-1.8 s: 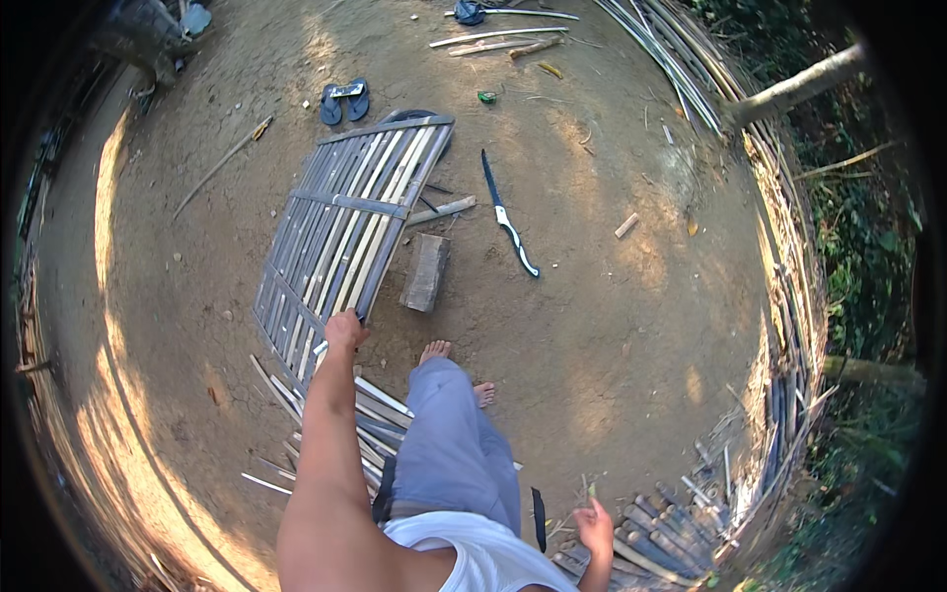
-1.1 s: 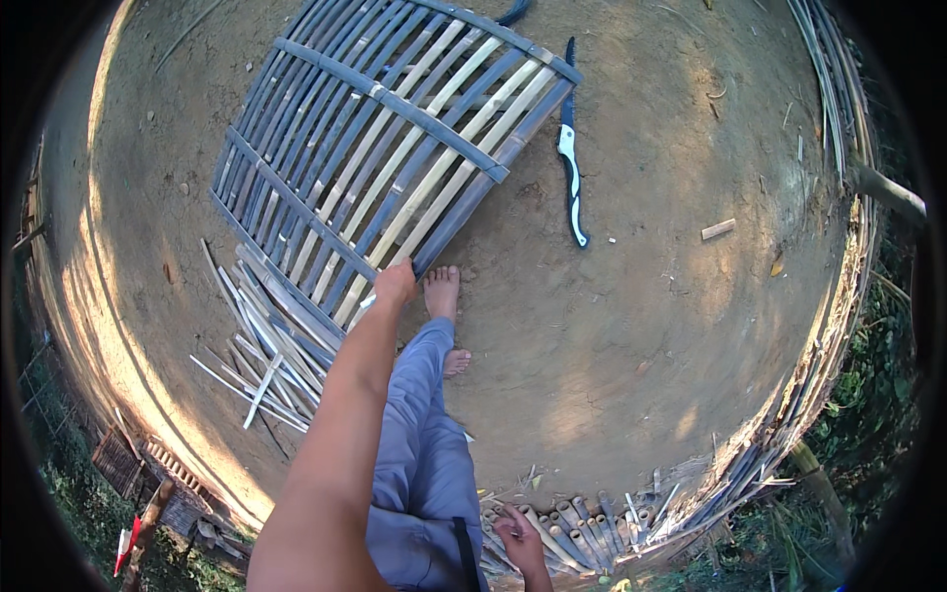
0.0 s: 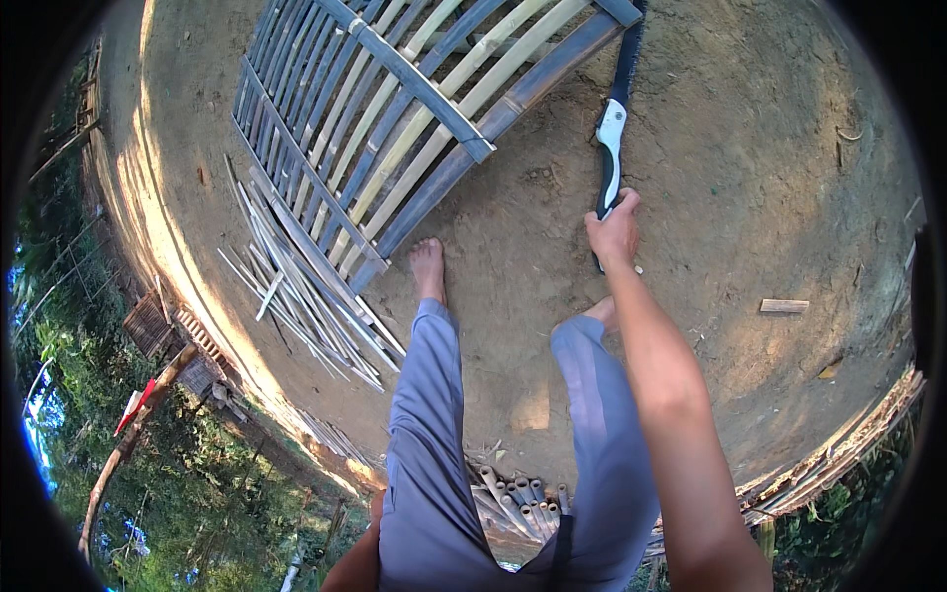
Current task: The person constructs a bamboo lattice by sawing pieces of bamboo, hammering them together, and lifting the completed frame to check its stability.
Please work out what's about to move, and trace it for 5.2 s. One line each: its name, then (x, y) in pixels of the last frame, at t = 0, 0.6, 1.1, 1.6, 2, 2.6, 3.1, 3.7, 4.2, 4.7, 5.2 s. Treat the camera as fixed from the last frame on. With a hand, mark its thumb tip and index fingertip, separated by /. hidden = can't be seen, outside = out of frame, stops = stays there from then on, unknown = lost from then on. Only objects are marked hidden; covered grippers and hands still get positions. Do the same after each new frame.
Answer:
bamboo lattice panel: (392, 96) (392, 96) (392, 96) (392, 96) (420, 88) (413, 101) (418, 74) (436, 75) (438, 81) (448, 65) (385, 60)
hand saw with black and white handle: (613, 121) (845, 410) (667, 437) outside outside outside hidden outside outside outside outside
white marker pen: (373, 343) (399, 364) (427, 386) (507, 280) (491, 245) (485, 229) (482, 200) (500, 215) (504, 229) (502, 237) (447, 265)
left hand: (395, 485)/(390, 488) (442, 458)/(442, 456) (425, 380)/(429, 378) (431, 248)/(468, 244) (419, 234)/(444, 222) (406, 232)/(438, 220) (402, 208)/(438, 195) (421, 192)/(460, 186) (428, 203)/(466, 198) (430, 189)/(469, 191) (450, 244)/(475, 239)
right hand: (595, 212)/(628, 191) (778, 433)/(785, 427) (723, 513)/(753, 512) outside outside outside outside outside outside outside (491, 14)/outside

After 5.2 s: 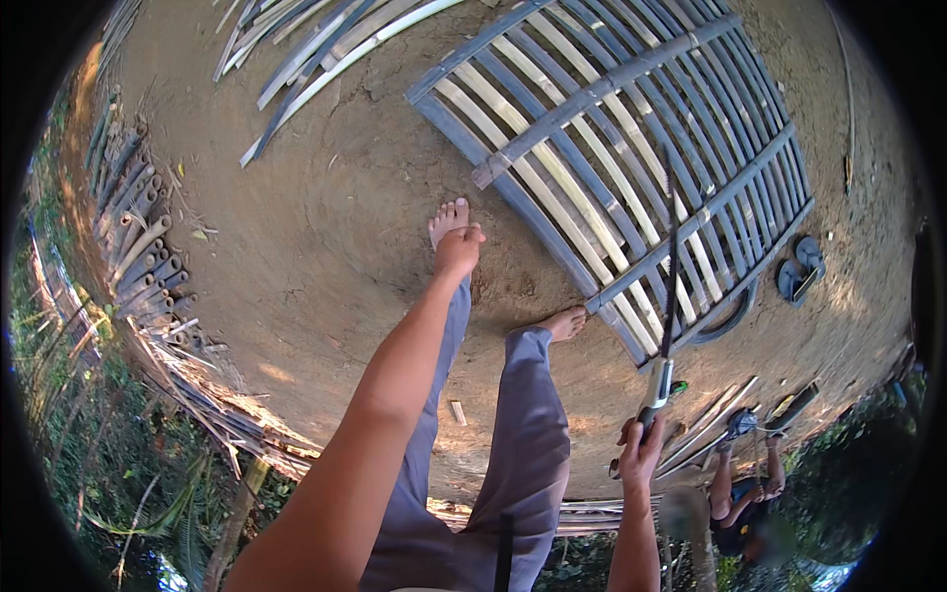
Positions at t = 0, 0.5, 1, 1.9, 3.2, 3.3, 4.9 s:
bamboo lattice panel: (651, 155) (651, 155) (636, 165) (621, 164) (598, 144) stops
hand saw with black and white handle: (660, 379) (561, 307) (587, 313) (561, 280) (610, 333) (612, 338) (452, 320)
white marker pen: (453, 218) (411, 159) (372, 105) hidden (366, 154) (366, 165) (360, 84)
left hand: (476, 223)/(479, 238) (394, 128)/(393, 143) (456, 56)/(430, 70) (460, 65)/(437, 82) (407, 98)/(388, 97) (406, 106)/(387, 103) (433, 51)/(406, 65)
right hand: (635, 420)/(642, 407) (580, 352)/(589, 331) (600, 350)/(609, 330) (574, 319)/(586, 302) (598, 376)/(605, 373) (598, 381)/(604, 379) (417, 314)/(417, 335)

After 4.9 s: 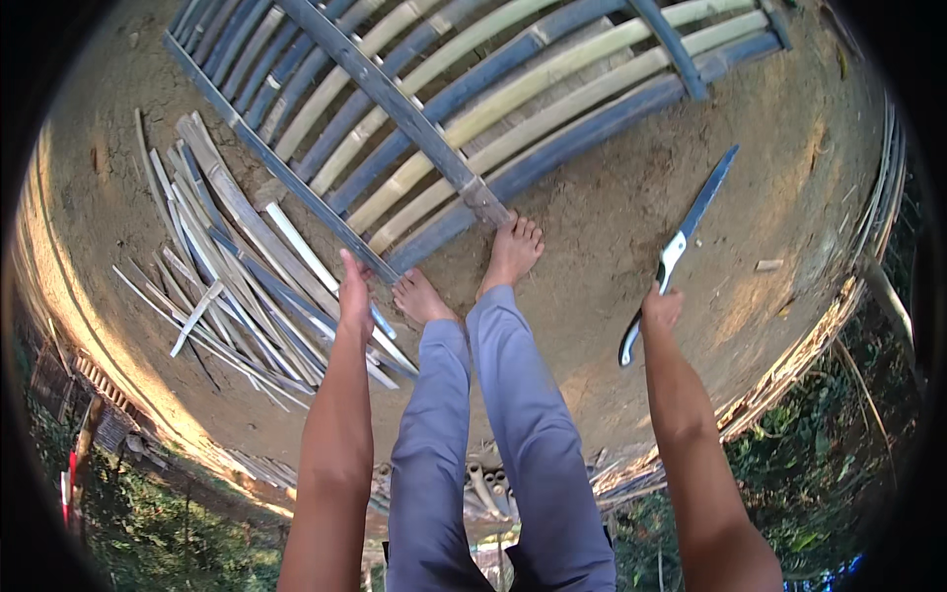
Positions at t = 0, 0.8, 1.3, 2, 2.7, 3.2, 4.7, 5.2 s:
bamboo lattice panel: (429, 81) (420, 88) (521, 54) (565, 36) (565, 23) stops
hand saw with black and white handle: (673, 252) (665, 243) (665, 243) (665, 243) (656, 317) (575, 335) (561, 317) (580, 297)
white marker pen: (380, 321) (434, 357) (486, 389) (500, 347) (614, 107) (612, 100) (614, 92) (617, 91)
rectangular wooden block: (540, 92) (536, 106) (629, 196) (641, 210) (641, 210) (641, 210) hidden hidden
left hand: (343, 252)/(366, 264) (313, 330)/(329, 312) (430, 286)/(474, 297) (512, 249)/(519, 283) (677, 165)/(678, 137) (679, 189)/(680, 137) (669, 199)/(687, 141) (671, 201)/(688, 142)
right hand: (654, 285)/(675, 291) (502, 117)/(527, 110) (614, 183)/(651, 181) (606, 279)/(619, 274) (587, 360)/(593, 355) (499, 381)/(506, 367) (502, 353)/(510, 347) (511, 343)/(517, 337)

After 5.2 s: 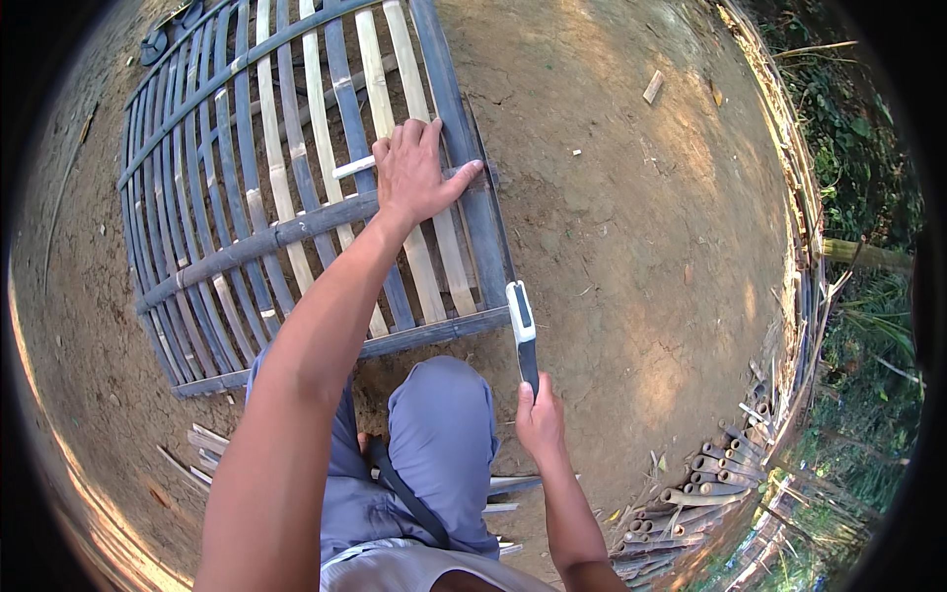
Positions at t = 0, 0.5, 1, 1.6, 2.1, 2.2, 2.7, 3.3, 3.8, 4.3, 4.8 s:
hand saw with black and white handle: (519, 308) (526, 356) (522, 326) (521, 354) (507, 300) (502, 243) (527, 367) (514, 342) (543, 343) (513, 257) (521, 327)
white marker pen: (354, 167) (348, 172) (351, 182) (344, 187) (347, 186) (350, 187) (354, 183) (355, 189) (375, 171) (352, 158) (350, 174)
left hand: (478, 168)/(436, 122) (457, 145)/(430, 121) (442, 138)/(430, 124) (431, 145)/(422, 133) (436, 144)/(426, 135) (438, 143)/(428, 134) (439, 134)/(427, 129) (436, 148)/(422, 143) (459, 135)/(448, 135) (443, 121)/(431, 116) (437, 130)/(426, 130)
right hand: (524, 394)/(529, 385) (525, 416)/(531, 406) (528, 405)/(534, 398) (516, 428)/(523, 422) (506, 387)/(517, 381) (507, 352)/(521, 347) (516, 416)/(527, 411) (507, 414)/(520, 407) (539, 417)/(547, 402) (510, 347)/(525, 342) (514, 400)/(526, 393)

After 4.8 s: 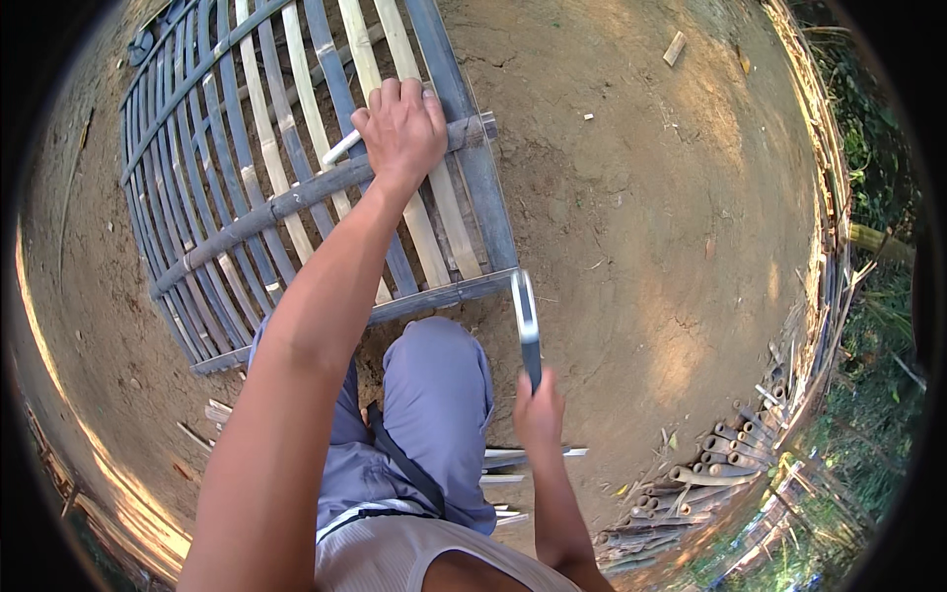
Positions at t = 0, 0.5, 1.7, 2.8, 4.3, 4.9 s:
hand saw with black and white handle: (524, 302) (533, 278) (507, 206) (495, 209) (573, 265) (555, 320)
left hand: (431, 95)/(420, 96) (444, 92)/(432, 91) (438, 93)/(425, 93) (436, 100)/(421, 98) (439, 106)/(424, 106) (448, 106)/(434, 106)
right hand: (518, 375)/(532, 368) (529, 360)/(541, 356) (524, 315)/(537, 313) (508, 326)/(529, 323) (552, 358)/(556, 352) (543, 380)/(566, 375)

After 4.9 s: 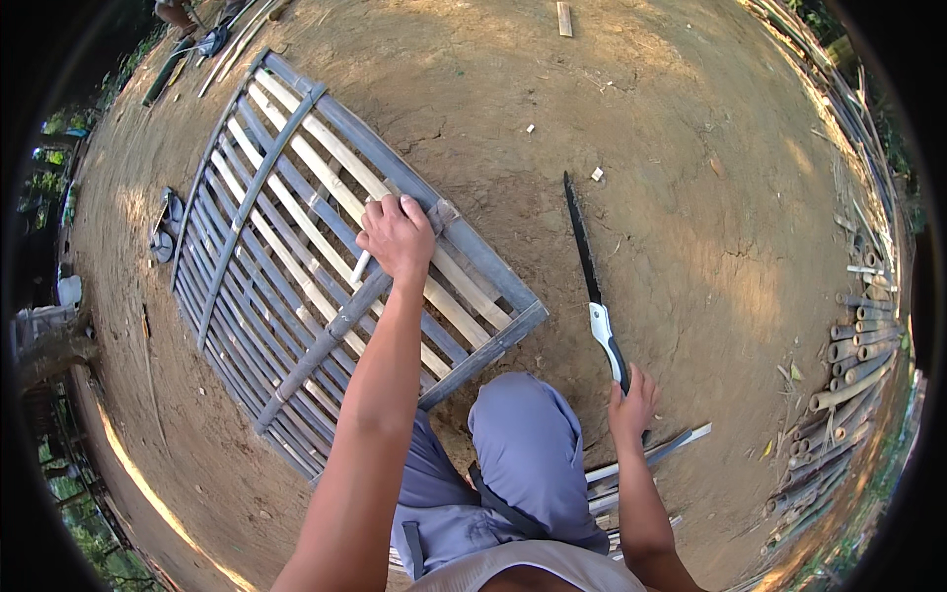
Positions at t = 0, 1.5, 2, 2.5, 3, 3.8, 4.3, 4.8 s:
bamboo lattice panel: (303, 266) (303, 266) (303, 266) (296, 281) (267, 302) (147, 395) (113, 401) (146, 451)
hand saw with black and white handle: (599, 320) (612, 325) (608, 333) (604, 344) stops
white marker pen: (361, 265) (357, 252) (328, 336) (374, 475) (309, 550) hidden hidden hidden
left hand: (405, 201)/(399, 206) (426, 206)/(413, 209) (385, 289)/(361, 284) (406, 428)/(375, 423) (353, 509)/(323, 490) (138, 568)/(123, 550) unknown
right hand: (618, 378)/(636, 363) (613, 377)/(627, 358) (613, 295)/(621, 278) (523, 271)/(525, 263) (456, 500)/(470, 445) unknown

